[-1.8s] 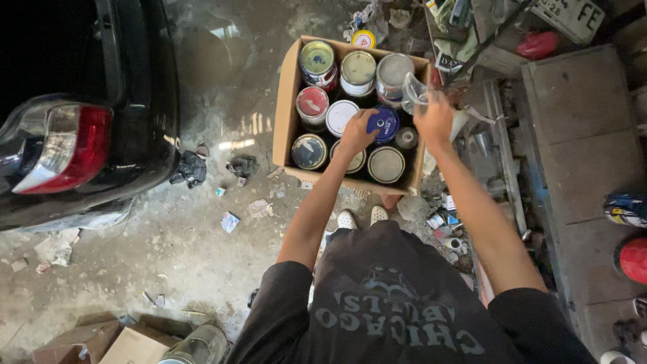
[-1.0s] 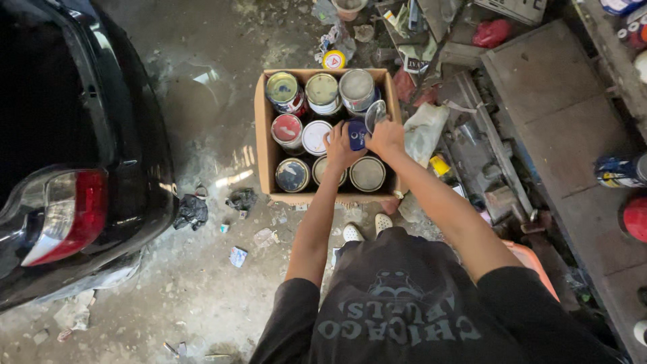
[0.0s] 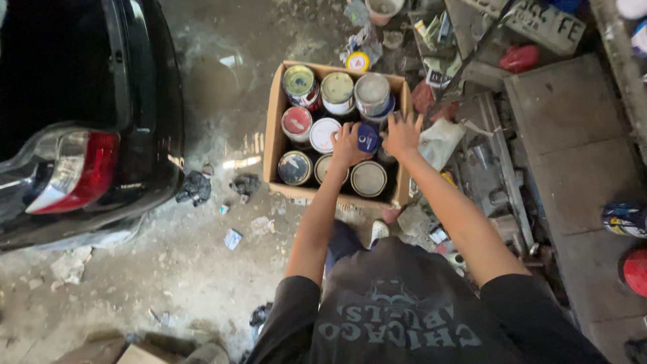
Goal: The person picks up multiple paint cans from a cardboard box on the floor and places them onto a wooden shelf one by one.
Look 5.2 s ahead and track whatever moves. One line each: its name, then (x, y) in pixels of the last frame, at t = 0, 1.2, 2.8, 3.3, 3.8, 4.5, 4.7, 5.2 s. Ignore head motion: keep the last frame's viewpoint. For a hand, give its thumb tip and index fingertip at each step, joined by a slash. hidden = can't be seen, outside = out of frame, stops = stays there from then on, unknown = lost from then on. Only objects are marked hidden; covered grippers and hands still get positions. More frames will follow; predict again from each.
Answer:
blue paint can with grey lid: (372, 94) (391, 86) hidden hidden outside outside outside outside
left hand: (369, 157)/(359, 123) (380, 107)/(383, 64) unknown
right hand: (383, 137)/(392, 113) (379, 111)/(409, 70) (445, 137)/(497, 113) (586, 58)/outside outside outside outside outside

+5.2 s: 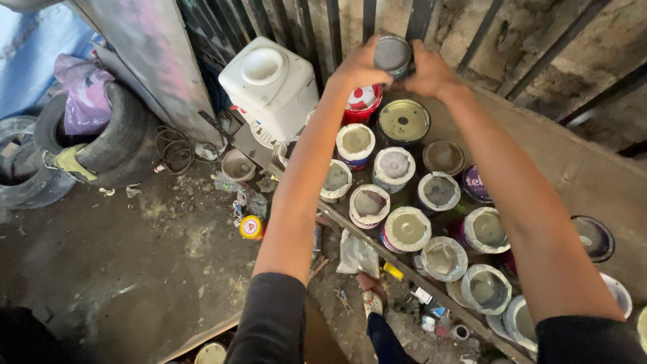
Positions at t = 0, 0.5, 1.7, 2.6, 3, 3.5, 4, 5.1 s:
white paint can with olive lid: (209, 354) (209, 354) (209, 354) (209, 354) (209, 354) (197, 357) (205, 341) (237, 314)
left hand: (387, 84)/(375, 35) (385, 85)/(390, 39) (385, 81)/(387, 43) (212, 247)/(193, 222) outside/(146, 350) (213, 354)/(178, 342) (199, 338)/(196, 326) (235, 296)/(219, 281)
right hand: (393, 91)/(414, 50) (402, 91)/(414, 39) (401, 91)/(402, 33) (266, 226)/(267, 212) (213, 335)/(213, 307) outside/(205, 321) (207, 359)/(217, 311) (231, 353)/(254, 303)

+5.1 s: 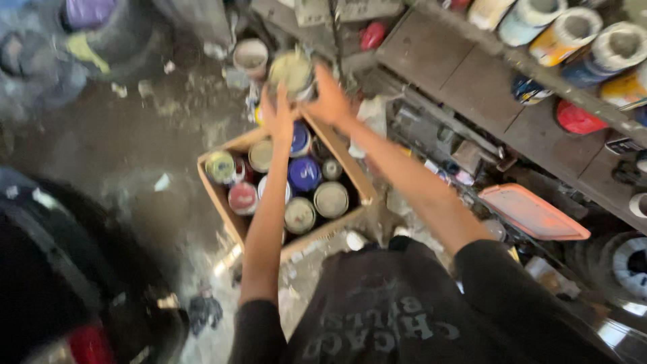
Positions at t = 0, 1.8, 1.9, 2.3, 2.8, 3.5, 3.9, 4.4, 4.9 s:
white paint can with olive lid: (292, 77) hidden hidden outside outside outside outside outside outside

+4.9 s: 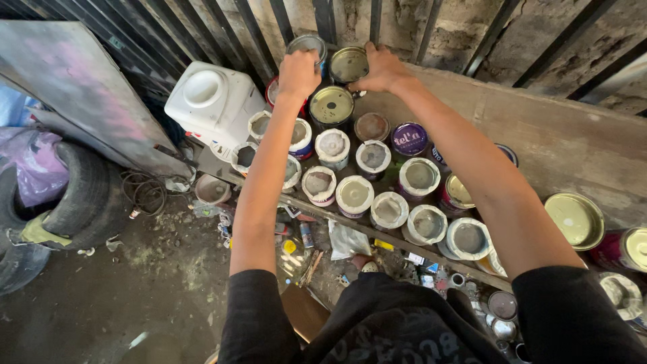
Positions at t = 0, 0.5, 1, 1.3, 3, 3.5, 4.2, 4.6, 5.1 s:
left hand: (315, 68)/(315, 61) (316, 69)/(316, 63) (313, 69)/(318, 61) (314, 70)/(315, 63) (234, 209)/(220, 204) outside outside (215, 359)/(170, 363) (211, 356)/(166, 361)

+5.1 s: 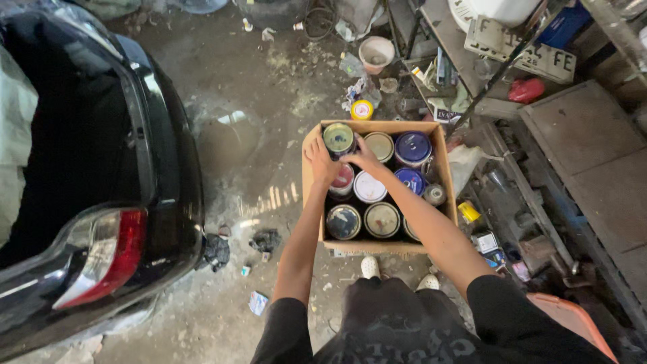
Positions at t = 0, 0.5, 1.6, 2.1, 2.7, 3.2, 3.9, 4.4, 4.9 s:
red paint can with yellow-green lid: (339, 140) (342, 139) (534, 70) outside outside outside outside outside outside
left hand: (345, 160)/(318, 131) (350, 156)/(322, 129) (517, 96)/(504, 42) unknown
right hand: (341, 157)/(350, 132) (352, 156)/(354, 131) (498, 94)/(540, 55) unknown

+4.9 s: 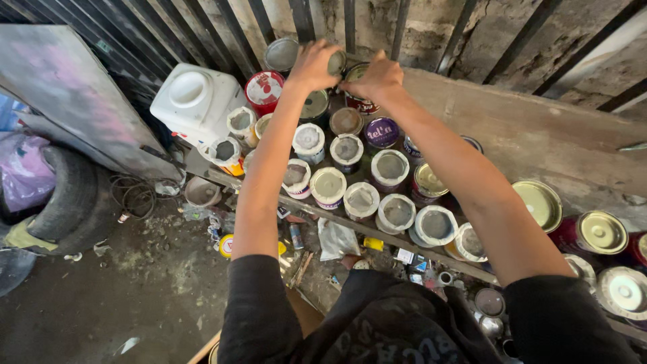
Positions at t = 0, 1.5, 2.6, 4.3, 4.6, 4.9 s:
left hand: (337, 81)/(340, 48) (343, 87)/(341, 47) (341, 90)/(342, 46) (269, 334)/(244, 326) outside/(263, 362) outside
right hand: (337, 90)/(387, 55) (351, 101)/(387, 77) (353, 96)/(386, 76) unknown

